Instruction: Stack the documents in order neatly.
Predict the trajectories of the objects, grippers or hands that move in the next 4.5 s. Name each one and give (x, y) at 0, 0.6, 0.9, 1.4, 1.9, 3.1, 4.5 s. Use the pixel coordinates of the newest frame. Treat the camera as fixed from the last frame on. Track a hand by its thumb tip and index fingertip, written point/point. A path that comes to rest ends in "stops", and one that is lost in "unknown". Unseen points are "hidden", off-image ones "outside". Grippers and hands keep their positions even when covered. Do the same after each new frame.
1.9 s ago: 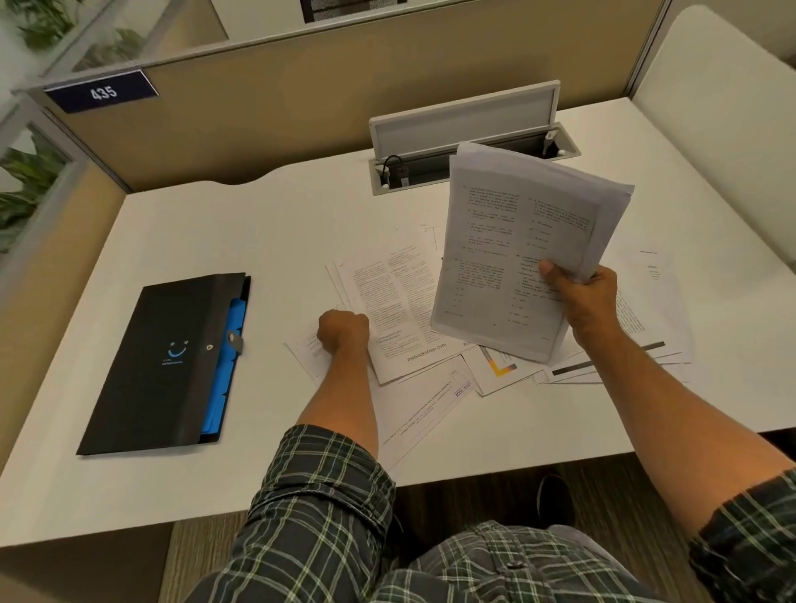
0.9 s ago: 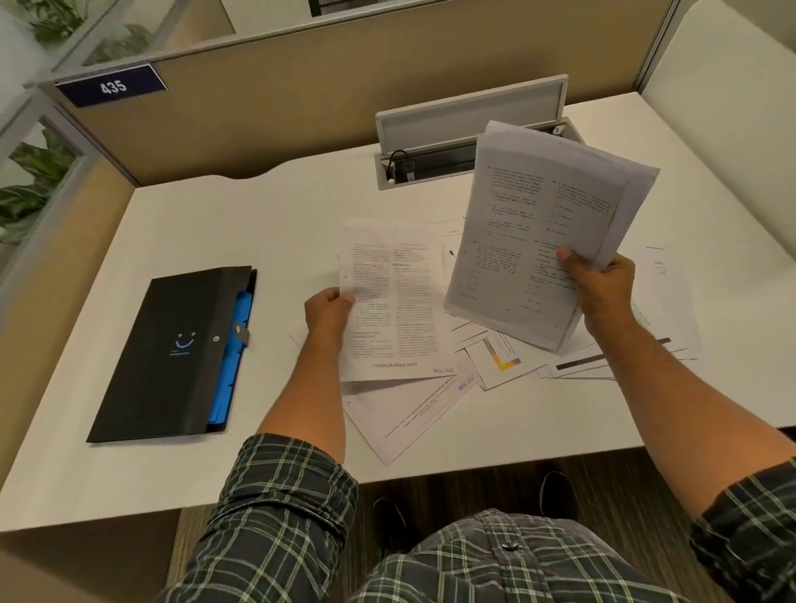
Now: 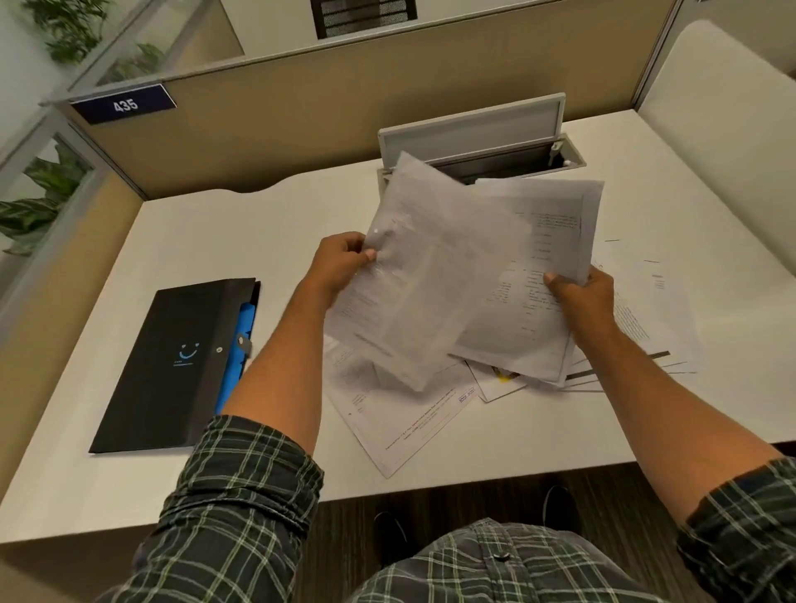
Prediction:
stack of printed papers: (537, 276) (486, 286) (494, 299) (522, 293) (525, 294) (495, 267) (527, 248)
two-column sheet with bold heading: (425, 267) (469, 274) (488, 297) (516, 290) (519, 290) hidden hidden
quality objectives sheet: hidden (389, 291) (389, 291) (389, 291) (410, 299) (503, 273) (525, 248)
dense text sheet with black bar: hidden hidden hidden hidden hidden (383, 284) (413, 305)
left hand: (374, 256)/(376, 256) (440, 296)/(427, 274) (430, 298)/(410, 303) (397, 337)/(343, 330) (389, 330)/(373, 325) (452, 287)/(431, 271) (425, 381)/(410, 331)
right hand: (546, 276)/(552, 263) (535, 250)/(511, 254) (518, 290)/(525, 271) (544, 284)/(555, 265) (552, 282)/(560, 265) (539, 255)/(545, 271) (543, 260)/(554, 248)

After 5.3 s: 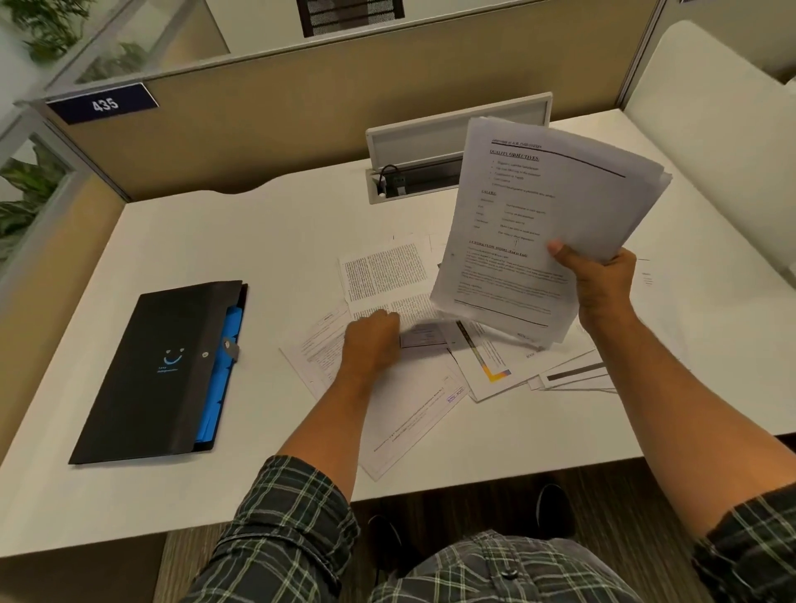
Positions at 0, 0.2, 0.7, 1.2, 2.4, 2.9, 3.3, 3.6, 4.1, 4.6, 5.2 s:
stack of printed papers: (541, 231) (560, 219) (512, 260) (497, 277) (458, 260) (491, 256) (491, 251) (494, 245) (495, 267) (448, 274) (443, 264)
quality objectives sheet: (539, 231) (557, 219) (509, 260) hidden hidden hidden hidden hidden hidden hidden hidden
dense text sheet with black bar: (392, 288) (374, 280) (391, 179) (484, 261) (455, 262) (487, 257) (488, 253) (491, 246) (492, 321) hidden hidden
letter with slice logo: (386, 395) (386, 395) (386, 395) (386, 395) (386, 395) (366, 379) (362, 356) (329, 336) (410, 254) (435, 238) (438, 234)
left hand: (389, 336)/(389, 332) (361, 311)/(362, 311) (370, 234)/(349, 216) (460, 358)/(461, 303) (398, 320)/(378, 303) (348, 357)/(297, 335) (323, 313)/(317, 316) (330, 283)/(328, 272) (398, 208)/(390, 204) (398, 210)/(387, 209) (399, 286)/(387, 259)
right hand: (555, 242)/(569, 230) (571, 232)/(590, 223) (532, 257)/(545, 245) (520, 257)/(520, 264) (486, 264)/(492, 260) (517, 255)/(523, 250) (517, 249)/(522, 249) (522, 241)/(525, 244) (480, 266)/(486, 272) (505, 257)/(475, 263) (475, 264)/(479, 243)

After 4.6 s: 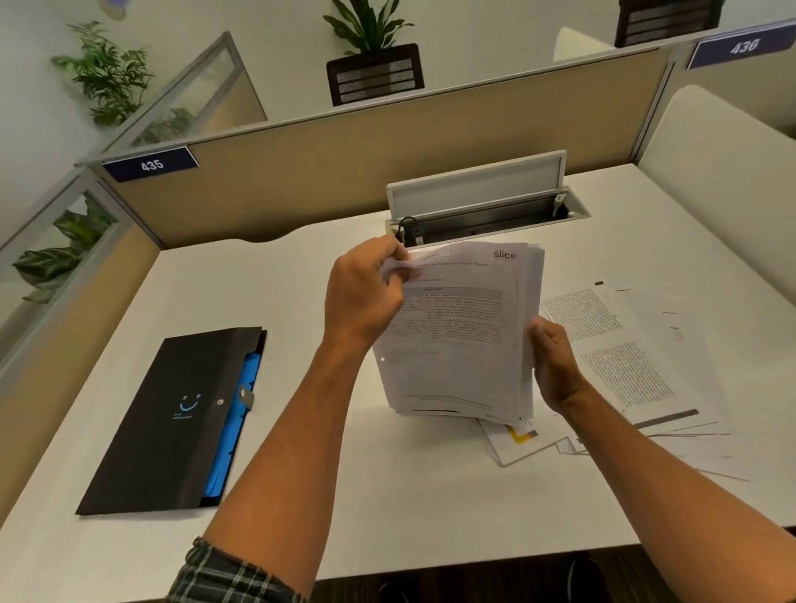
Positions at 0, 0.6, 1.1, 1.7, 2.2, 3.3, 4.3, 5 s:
stack of printed papers: (466, 331) (461, 319) (422, 370) (407, 386) (405, 388) (399, 403) (373, 417) (389, 409)
letter with slice logo: (454, 329) (456, 310) (421, 366) (400, 392) (364, 372) hidden hidden hidden
sheet with yellow and gray border: (525, 438) (525, 438) (525, 438) (525, 353) (449, 349) (398, 394) (370, 411) (369, 427)
sheet with printed table: (415, 348) (415, 348) (415, 348) (415, 348) (415, 348) (415, 348) (447, 341) (383, 352)
left hand: (416, 267)/(405, 266) (416, 341)/(404, 313) (398, 372)/(387, 358) (385, 388)/(373, 371) (386, 376)/(377, 360) (361, 405)/(358, 390) (338, 423)/(340, 405) (351, 400)/(352, 387)
right hand: (525, 316)/(494, 319) (494, 321)/(497, 299) (525, 356)/(547, 341) (571, 350)/(578, 356) (505, 350)/(511, 348) (453, 356)/(463, 337) (454, 390)/(453, 359) (418, 397)/(406, 386)

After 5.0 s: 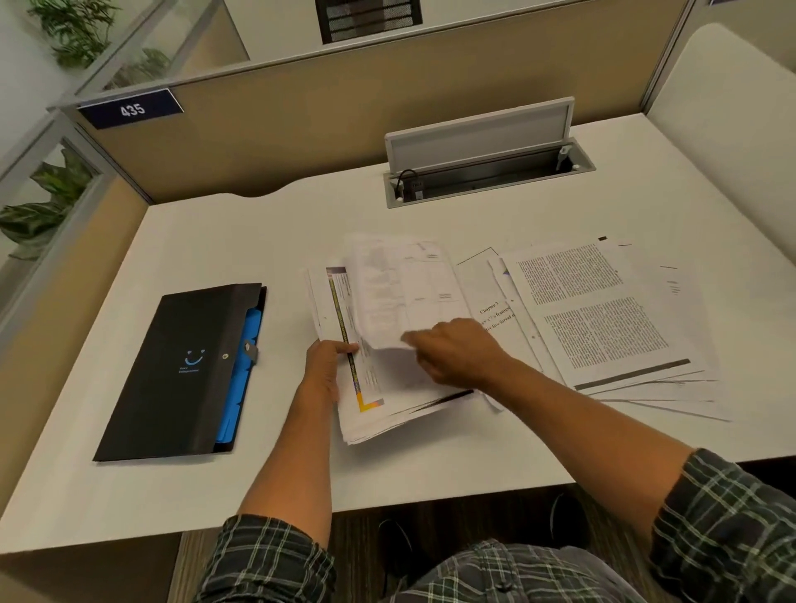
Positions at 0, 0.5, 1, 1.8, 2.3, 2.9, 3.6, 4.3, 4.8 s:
stack of printed papers: (392, 361) (394, 355) (431, 353) (379, 359) (382, 358) (398, 365) (413, 279) (416, 336) (423, 363)
sheet with yellow and gray border: (379, 373) (334, 292) hidden hidden hidden hidden hidden hidden hidden
sheet with printed table: (404, 292) (417, 327) (433, 348) (379, 354) (382, 356) (335, 317) hidden hidden hidden
bordered chapter title page: (494, 305) (494, 305) (494, 305) (475, 308) (475, 292) (423, 331) (420, 278) (418, 336) (424, 361)
left hand: (355, 353)/(356, 340) (356, 346)/(368, 342) (372, 318)/(392, 326) (347, 356)/(343, 343) (352, 355)/(348, 342) (369, 351)/(366, 336) (389, 290)/(378, 277) (386, 322)/(381, 315) (397, 351)/(386, 338)
right hand: (422, 348)/(410, 338) (453, 287)/(491, 276) (451, 289)/(464, 282) (474, 354)/(473, 331) (461, 316)/(468, 320) (450, 295)/(486, 269) (450, 282)/(464, 256) (503, 299)/(519, 286) (535, 330)/(558, 322)

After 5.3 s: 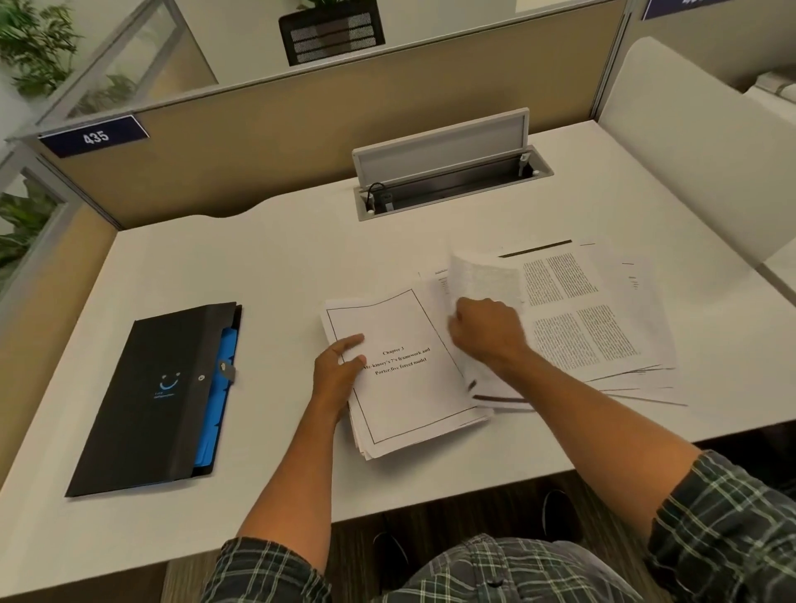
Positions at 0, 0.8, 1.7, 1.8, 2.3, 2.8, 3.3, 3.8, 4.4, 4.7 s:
stack of printed papers: (400, 368) (396, 347) (387, 312) (387, 311) (409, 346) (406, 361) (405, 362) (399, 357) (391, 287) (389, 306)
dense text sheet with black bar: (489, 323) (387, 312) (386, 319) (386, 319) (410, 342) (407, 357) (391, 359) hidden hidden hidden
dense text sheet with black bar: (572, 311) (572, 311) (572, 311) (572, 311) (572, 311) (560, 308) (429, 316) (408, 323) (388, 290) (384, 312)
left hand: (362, 364)/(364, 340) (348, 327)/(338, 301) (366, 333)/(356, 312) (369, 344)/(358, 323) (379, 351)/(376, 344) (379, 369)/(376, 359) (377, 361)/(376, 352) (364, 356)/(372, 349) (375, 316)/(359, 298) (373, 331)/(362, 319)
right hand: (457, 314)/(467, 324) (435, 301)/(448, 289) (420, 319)/(421, 296) (422, 333)/(421, 312) (477, 293)/(488, 290) (521, 332)/(533, 326) (408, 329)/(420, 336) (447, 296)/(452, 308) (427, 303)/(426, 282) (429, 317)/(426, 302)

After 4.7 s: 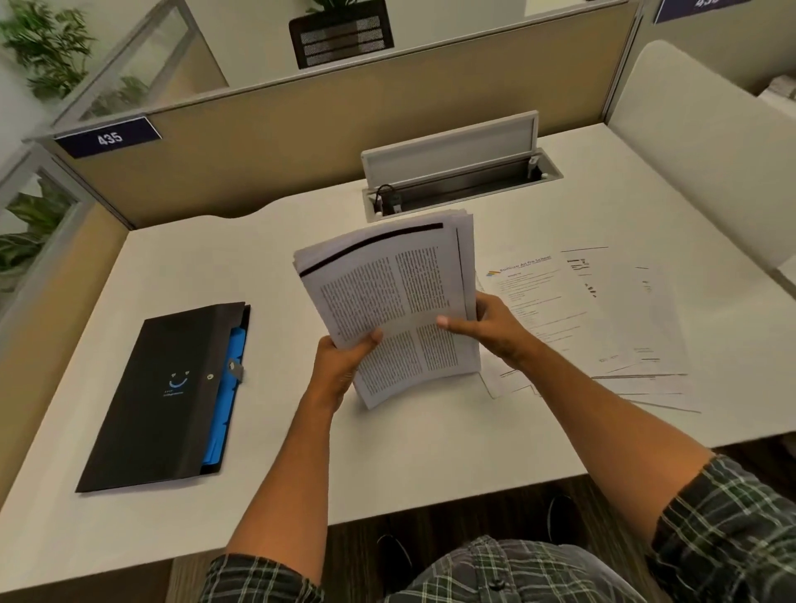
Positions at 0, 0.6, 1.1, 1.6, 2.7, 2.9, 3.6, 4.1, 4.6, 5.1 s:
stack of printed papers: (398, 307) (405, 337) (401, 350) (400, 355) (411, 336) (404, 316) (395, 342) (410, 364) (411, 365) (413, 292)
dense text sheet with black bar: (396, 313) (403, 336) (398, 347) (374, 355) hidden hidden hidden hidden hidden hidden
sheet with rainbow logo: (550, 313) (548, 309) (545, 305) (429, 324) (418, 350) (405, 329) (401, 348) (408, 382) (336, 308) hidden
sheet with black illustrations: (603, 306) (603, 306) (603, 306) (603, 306) (603, 306) (603, 306) (590, 310) (433, 318) (426, 335) (412, 293)
left hand: (382, 332)/(371, 320) (379, 336)/(370, 331) (373, 345)/(363, 336) (377, 343)/(367, 334) (389, 333)/(384, 322) (382, 320)/(376, 306) (376, 334)/(366, 328) (382, 338)/(378, 331) (369, 330)/(375, 326) (397, 296)/(383, 274)
right hand: (438, 319)/(435, 304) (520, 341)/(530, 323) (521, 324)/(522, 317) (412, 306)/(414, 312) (438, 320)/(437, 303) (436, 305)/(433, 297) (556, 340)/(561, 333) (404, 351)/(416, 352) (457, 291)/(471, 283) (441, 278)/(452, 254)

